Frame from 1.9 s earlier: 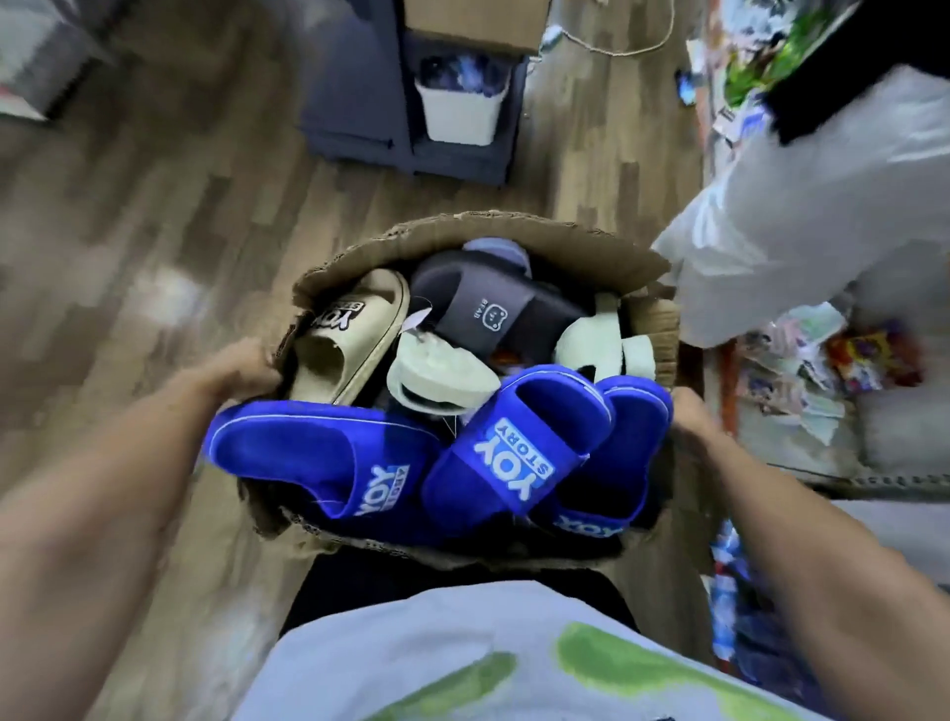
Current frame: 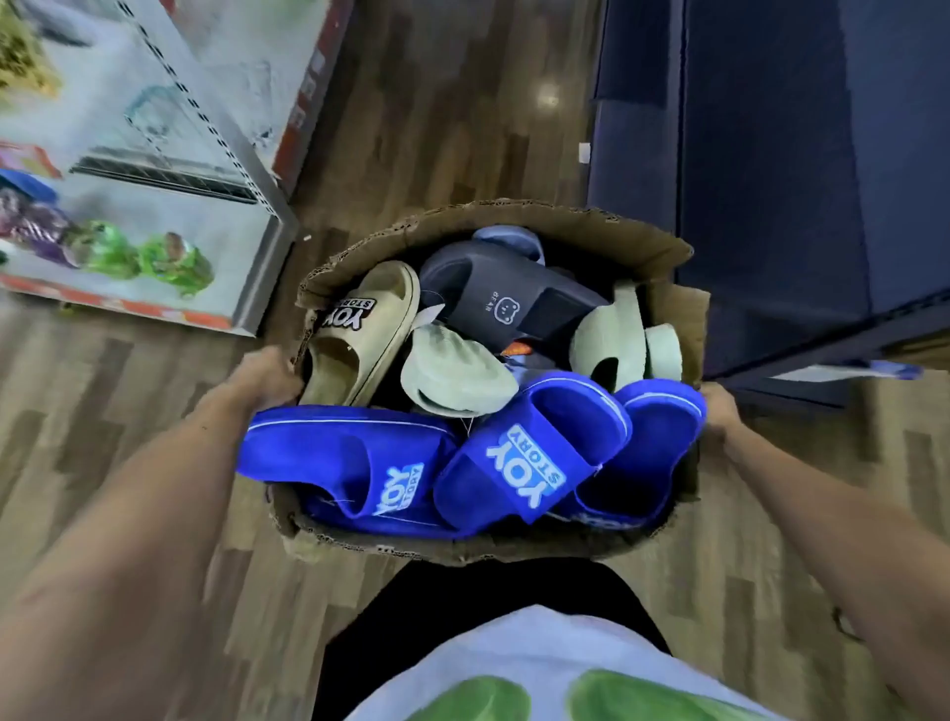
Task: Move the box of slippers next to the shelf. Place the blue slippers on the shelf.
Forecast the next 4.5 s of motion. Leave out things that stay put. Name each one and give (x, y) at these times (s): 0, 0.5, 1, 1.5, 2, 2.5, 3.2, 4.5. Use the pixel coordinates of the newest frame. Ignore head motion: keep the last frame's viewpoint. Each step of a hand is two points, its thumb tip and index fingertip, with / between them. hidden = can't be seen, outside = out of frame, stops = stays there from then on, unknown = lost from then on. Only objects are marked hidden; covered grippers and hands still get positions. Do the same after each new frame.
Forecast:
cardboard box of slippers: (487, 384) (464, 258) (448, 234) (411, 213) (472, 167) stops
blue YOY STORY slipper: (531, 455) (531, 455) (531, 455) (531, 455) (531, 455) (428, 254) (187, 6) outside
blue YOY STORY slipper: (641, 453) (641, 453) (641, 453) (641, 453) (641, 453) (496, 289) (381, 135) outside
left hand: (296, 375)/(283, 390) (338, 275)/(333, 282) (341, 257)/(338, 256) (322, 211)/(319, 214) (393, 261)/(387, 272) (429, 259)/(425, 255) outside outside

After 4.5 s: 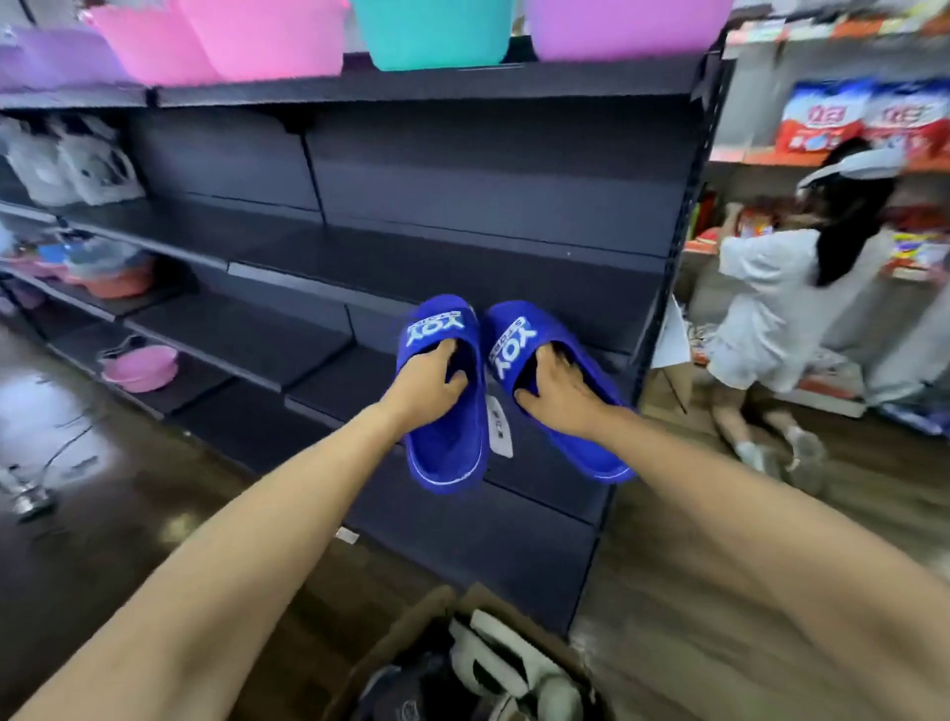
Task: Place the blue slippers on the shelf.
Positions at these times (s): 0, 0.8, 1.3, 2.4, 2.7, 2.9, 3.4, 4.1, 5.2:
blue YOY STORY slipper: (442, 394) (538, 302) (549, 296) stops
blue YOY STORY slipper: (557, 389) (612, 323) (618, 308) stops
blue YOY STORY slipper: outside outside outside outside outside outside outside outside (347, 573)
blue YOY STORY slipper: outside outside outside outside outside outside outside outside (454, 613)
left hand: (459, 372)/(456, 350) (567, 290)/(567, 279) (578, 278)/(573, 275) (427, 539)/(438, 526) (411, 691)/(424, 683) outside outside outside (389, 581)/(374, 569)
right hand: (518, 389)/(537, 352) (598, 296)/(616, 287) (598, 280)/(615, 274) (482, 567)/(478, 563) outside outside outside outside (439, 635)/(491, 601)

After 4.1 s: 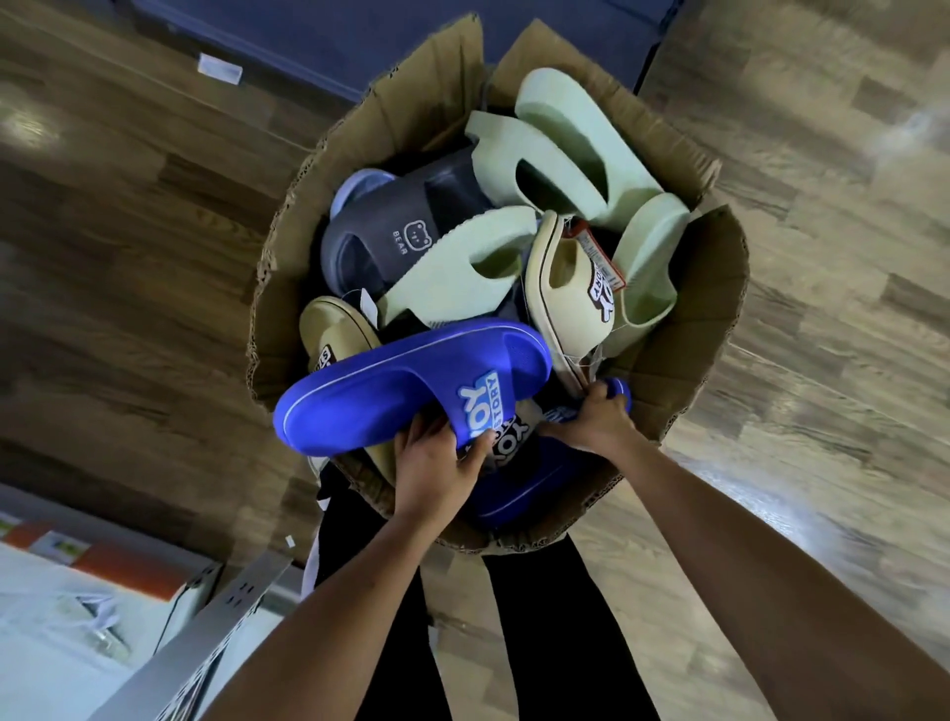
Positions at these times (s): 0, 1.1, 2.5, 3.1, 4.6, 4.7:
blue YOY STORY slipper: (416, 387) outside hidden hidden hidden hidden
blue YOY STORY slipper: (549, 461) outside hidden hidden hidden hidden
left hand: (487, 429)/(460, 419) outside unknown
right hand: (535, 427)/(594, 389) (497, 153)/(700, 7) unknown

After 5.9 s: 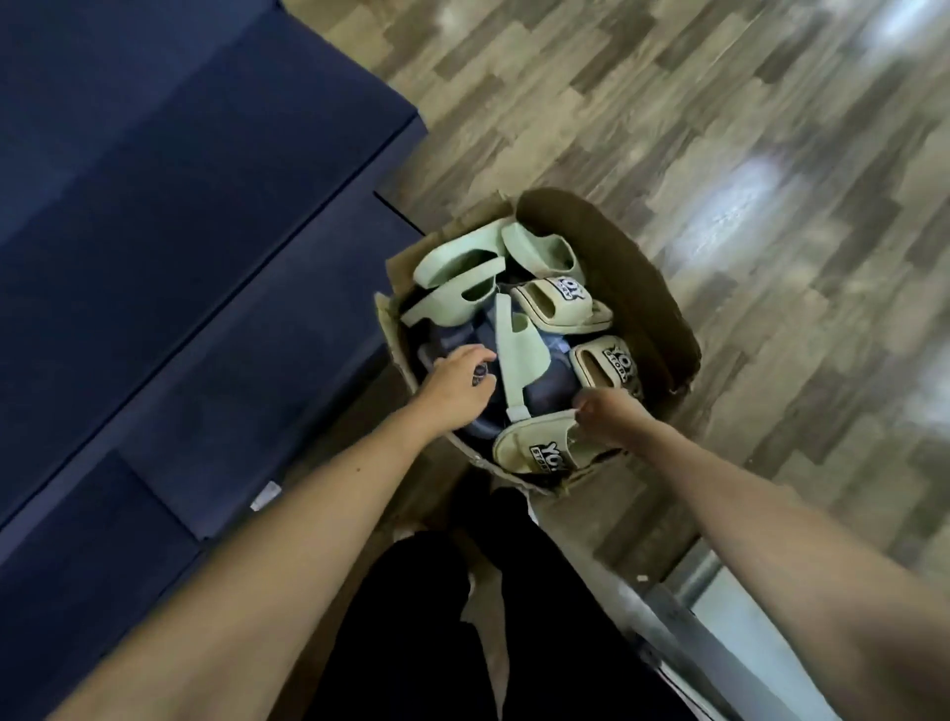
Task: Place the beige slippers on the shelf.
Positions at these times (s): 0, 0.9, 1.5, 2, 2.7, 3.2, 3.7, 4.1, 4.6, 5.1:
beige YOY STORY slipper: (552, 446) (570, 432) (484, 414) (137, 496) hidden hidden hidden hidden hidden hidden
beige YOY STORY slipper: (609, 369) (602, 367) (573, 369) (216, 378) hidden hidden hidden hidden hidden outside
left hand: (491, 374)/(494, 356) (569, 445)/(536, 407) (504, 433)/(486, 392) (201, 422)/(180, 332) unknown
right hand: (579, 413)/(576, 411) (601, 380)/(630, 341) (572, 351)/(593, 341) (193, 347)/(167, 356) unknown

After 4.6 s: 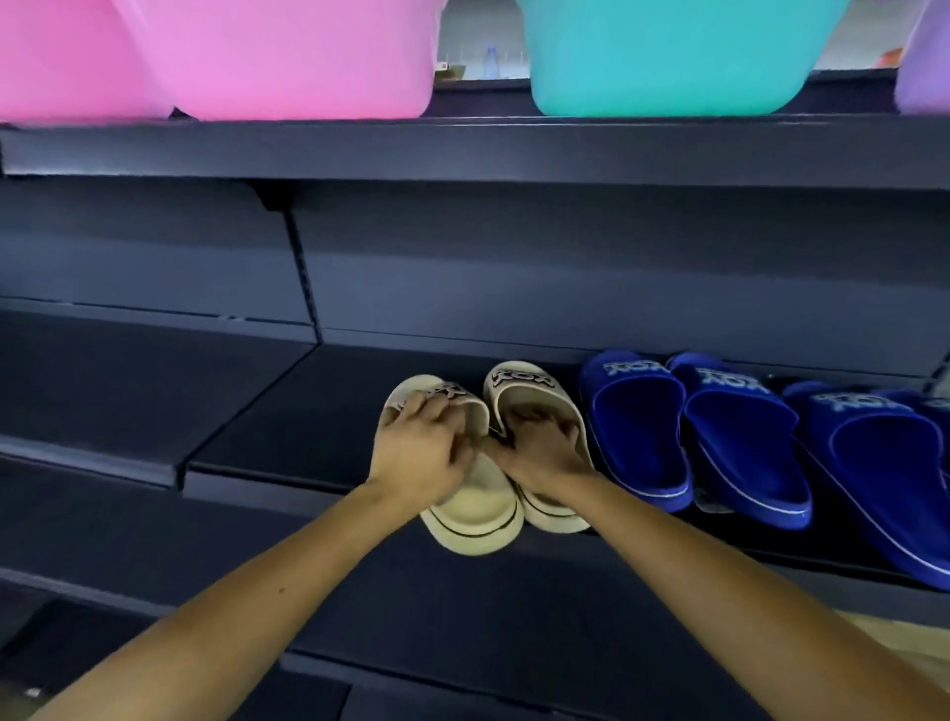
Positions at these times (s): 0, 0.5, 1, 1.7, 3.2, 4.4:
beige YOY STORY slipper: (450, 464) (461, 414) (456, 404) stops
beige YOY STORY slipper: (539, 443) (543, 431) (537, 417) stops
left hand: (467, 443)/(451, 442) (484, 411)/(502, 386) (469, 393)/(481, 389) (805, 701)/(828, 695) outside outside
right hand: (476, 431)/(496, 426) (499, 410)/(514, 389) (505, 410)/(513, 410) outside outside outside

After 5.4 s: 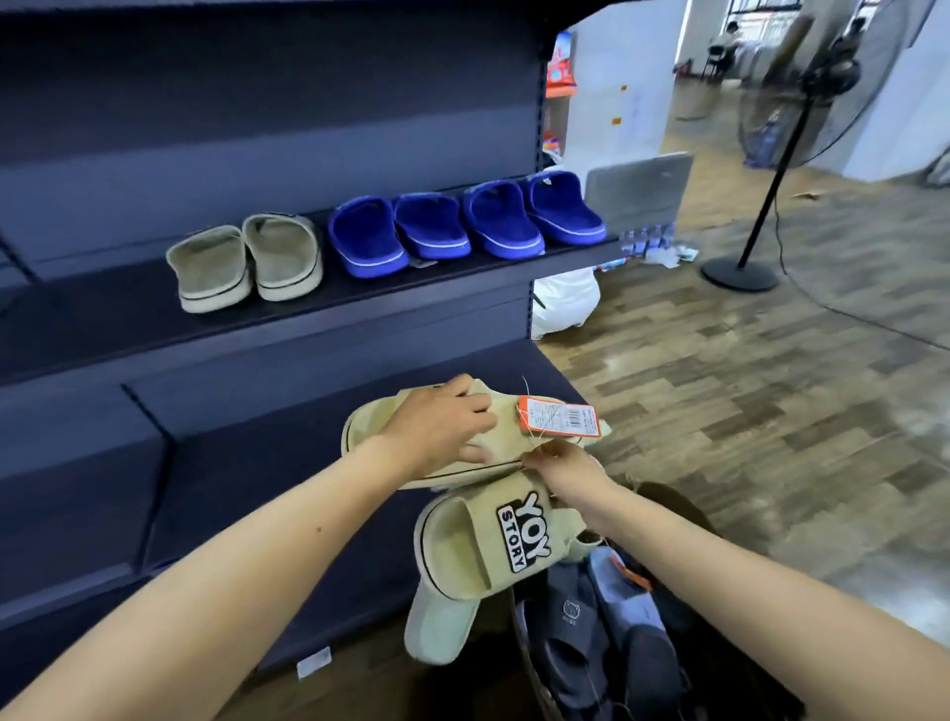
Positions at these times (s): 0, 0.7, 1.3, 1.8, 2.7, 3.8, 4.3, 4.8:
beige YOY STORY slipper: (460, 434) (626, 428) (705, 415) (717, 447) (170, 588) (4, 357) (6, 327) outside
beige YOY STORY slipper: (505, 532) (853, 534) (820, 509) (701, 541) (244, 492) (89, 300) (85, 284) (39, 270)
left hand: (496, 460)/(481, 427) (632, 444)/(608, 422) (712, 436)/(683, 412) (660, 446)/(678, 421) (213, 565)/(199, 472) outside (22, 272)/(46, 258) (43, 267)/(66, 249)
right hand: (525, 454)/(521, 462) (784, 457)/(778, 453) (757, 461)/(753, 415) (660, 468)/(656, 463) (272, 476)/(279, 482) (46, 303)/(72, 284) (74, 282)/(109, 295) (65, 282)/(89, 289)

